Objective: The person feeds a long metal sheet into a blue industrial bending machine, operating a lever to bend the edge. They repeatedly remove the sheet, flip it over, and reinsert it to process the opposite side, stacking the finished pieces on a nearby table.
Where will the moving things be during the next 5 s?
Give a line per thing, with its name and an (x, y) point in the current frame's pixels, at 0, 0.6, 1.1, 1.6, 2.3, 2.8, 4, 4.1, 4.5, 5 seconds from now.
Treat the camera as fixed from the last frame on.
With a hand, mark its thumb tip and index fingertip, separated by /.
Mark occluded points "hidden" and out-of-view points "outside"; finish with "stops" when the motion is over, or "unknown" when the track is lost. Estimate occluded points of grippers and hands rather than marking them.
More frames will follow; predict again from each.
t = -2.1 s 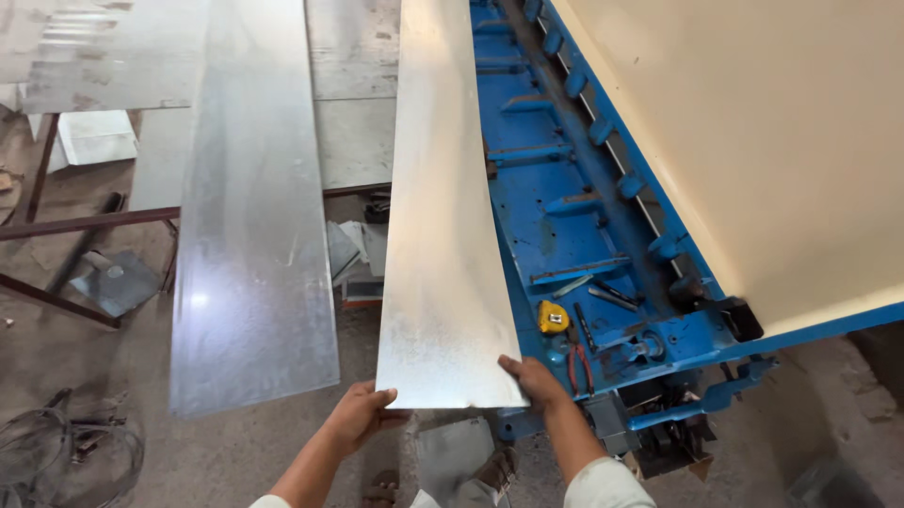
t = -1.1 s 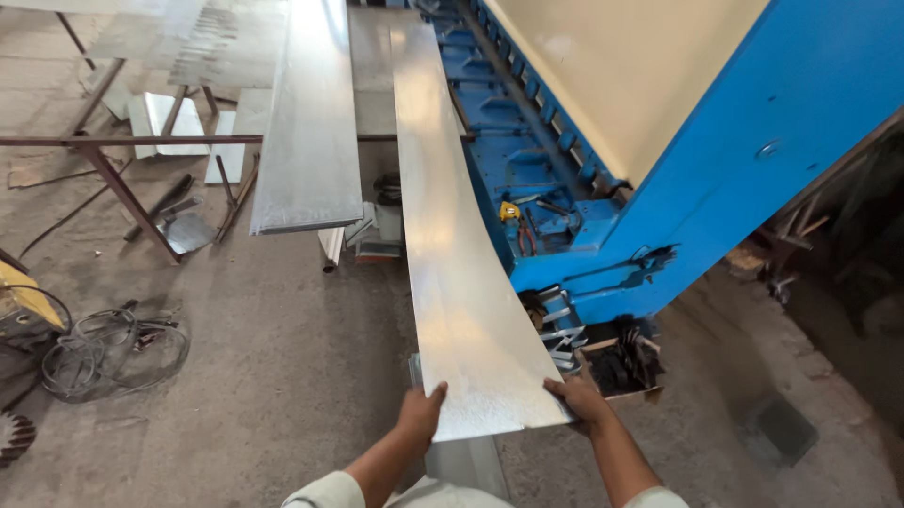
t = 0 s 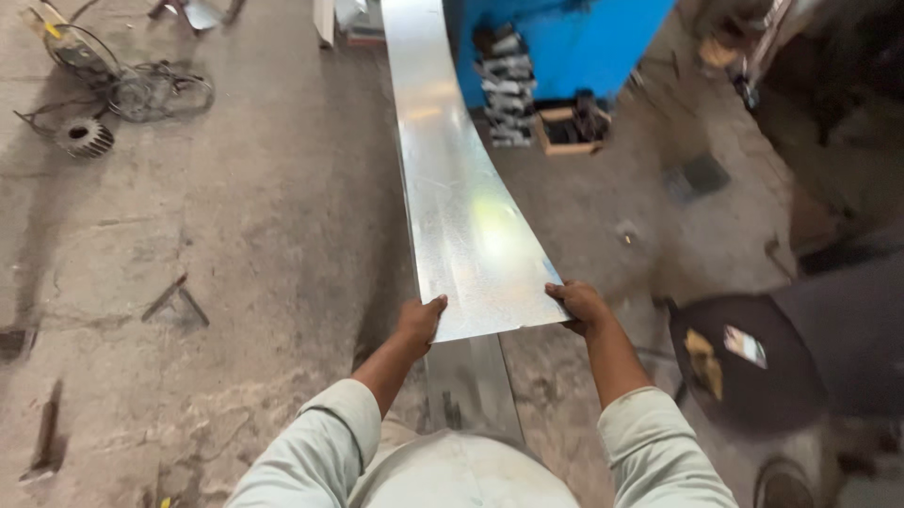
long galvanized metal sheet: (446, 148) (465, 301) (498, 432) (430, 104) stops
left hand: (444, 300)/(444, 306) (490, 489)/(494, 496) outside outside (388, 488)/(383, 480) (385, 237)/(389, 238) outside outside outside outside
right hand: (548, 285)/(543, 290) (590, 466)/(593, 473) outside outside (531, 430)/(530, 414) (547, 249)/(539, 245) (446, 27)/(442, 32) (439, 11)/(433, 16) outside outside

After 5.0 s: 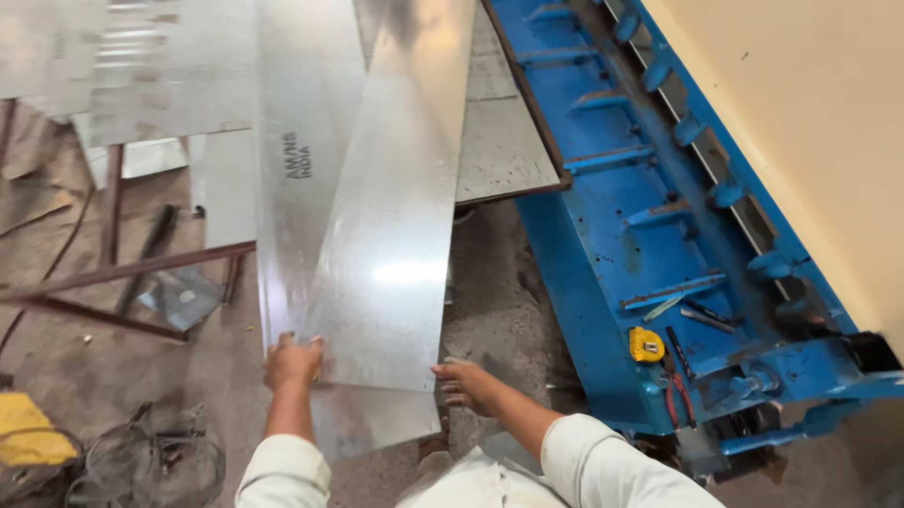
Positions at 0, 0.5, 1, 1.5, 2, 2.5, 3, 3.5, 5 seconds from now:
long galvanized metal sheet: (398, 190) (404, 176) (515, 152) (607, 180) (625, 184) (627, 201) (634, 189) (637, 191) (629, 193)
left hand: (323, 340)/(292, 338) (317, 335)/(299, 341) (484, 339)/(471, 351) (609, 319)/(595, 318) (634, 309)/(620, 321) (637, 306)/(628, 311) (640, 300)/(629, 302) stops
right hand: (434, 365)/(435, 363) (439, 347)/(440, 358) (642, 353)/(637, 352) (721, 344)/(724, 355) (714, 335)/(719, 344) (721, 338)/(726, 347) (717, 336)/(725, 348) (724, 338)/(732, 350) (728, 338)/(737, 354)

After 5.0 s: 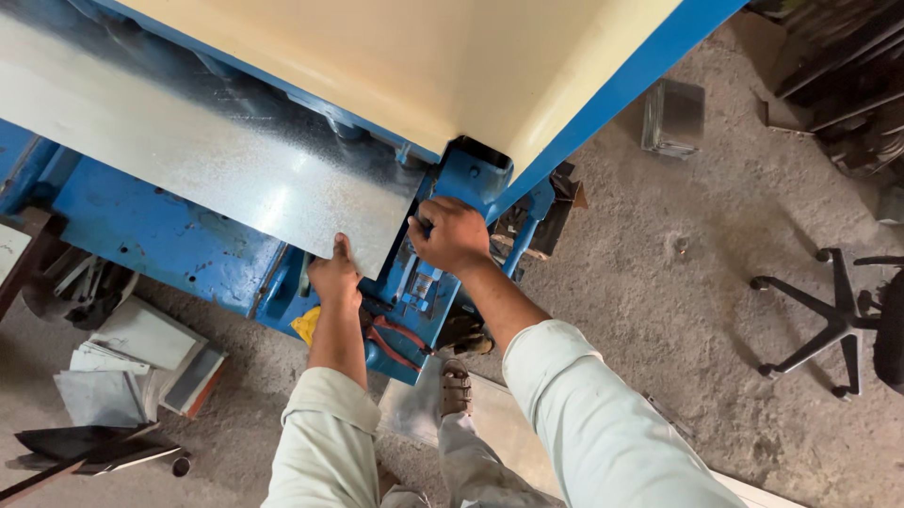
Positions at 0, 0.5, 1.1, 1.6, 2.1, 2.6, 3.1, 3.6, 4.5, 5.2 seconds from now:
long galvanized metal sheet: (205, 141) (201, 135) (185, 121) (151, 125) (178, 126) (207, 128) (200, 132) (192, 134) (173, 134) (178, 130)
left hand: (340, 232)/(346, 241) (345, 235)/(350, 238) (344, 235)/(350, 241) (349, 238)/(356, 245) (344, 239)/(348, 241) (340, 237)/(349, 244) (359, 259)/(362, 255) (368, 264)/(364, 261) (365, 267)/(368, 278) (368, 259)/(374, 265)
right hand: (412, 221)/(431, 229) (412, 219)/(429, 224) (408, 223)/(431, 221) (409, 219)/(431, 218) (405, 221)/(427, 220) (405, 221)/(427, 223) (403, 230)/(426, 230) (401, 234)/(421, 236) stops

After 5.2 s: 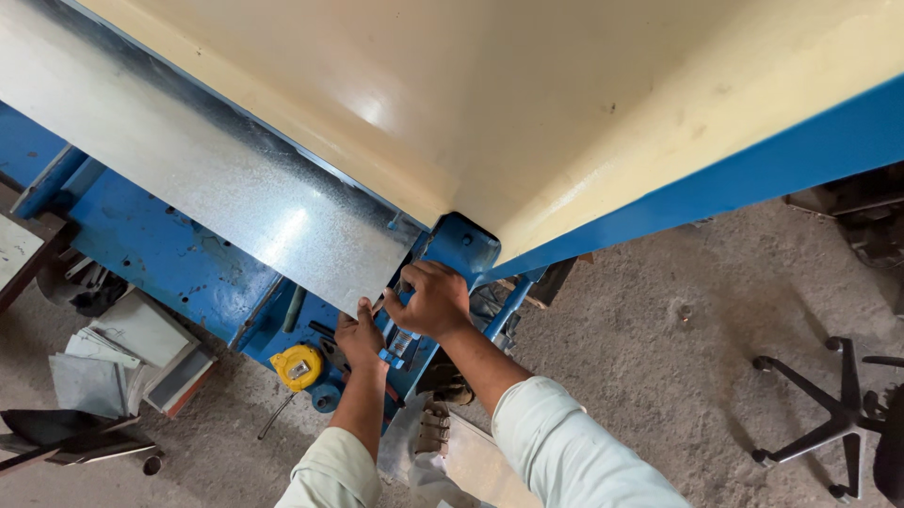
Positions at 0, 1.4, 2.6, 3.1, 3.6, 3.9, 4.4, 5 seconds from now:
long galvanized metal sheet: (198, 162) (211, 177) (230, 196) (237, 200) (236, 197) (224, 185) (210, 177) (218, 182)

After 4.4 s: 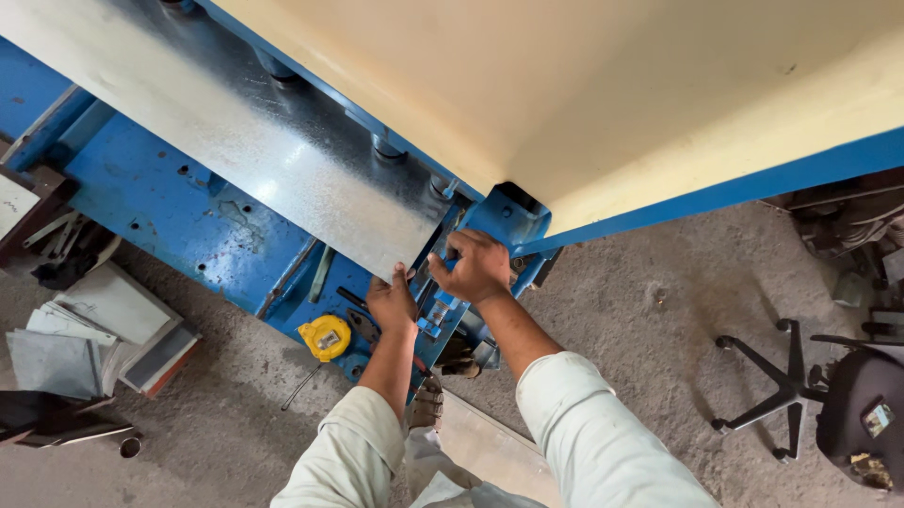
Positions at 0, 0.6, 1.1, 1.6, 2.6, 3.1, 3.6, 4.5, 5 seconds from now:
long galvanized metal sheet: (240, 127) (247, 134) (175, 223) (99, 296) outside outside outside outside outside
left hand: (399, 264)/(400, 264) (390, 260)/(389, 254) (319, 372)/(327, 361) outside/(277, 502) outside outside outside outside outside
right hand: (432, 256)/(455, 259) (437, 248)/(457, 255) (456, 213)/(459, 226) (358, 369)/(357, 364) outside/(545, 506) outside outside outside outside

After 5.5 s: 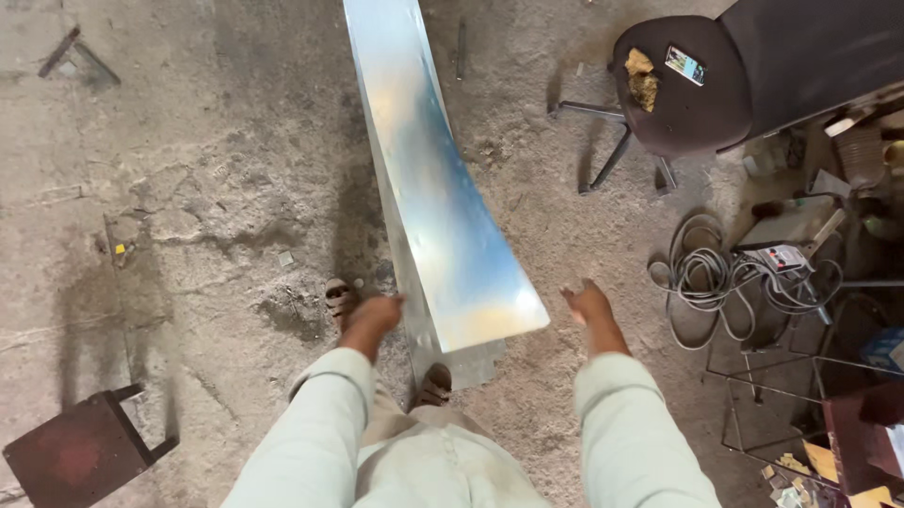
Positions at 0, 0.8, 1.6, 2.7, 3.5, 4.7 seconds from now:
left hand: (402, 291)/(377, 312) (352, 241)/(341, 237) (354, 66)/(345, 70) outside outside outside
right hand: (551, 288)/(558, 280) (499, 270)/(509, 258) (505, 55)/(511, 50) outside outside outside

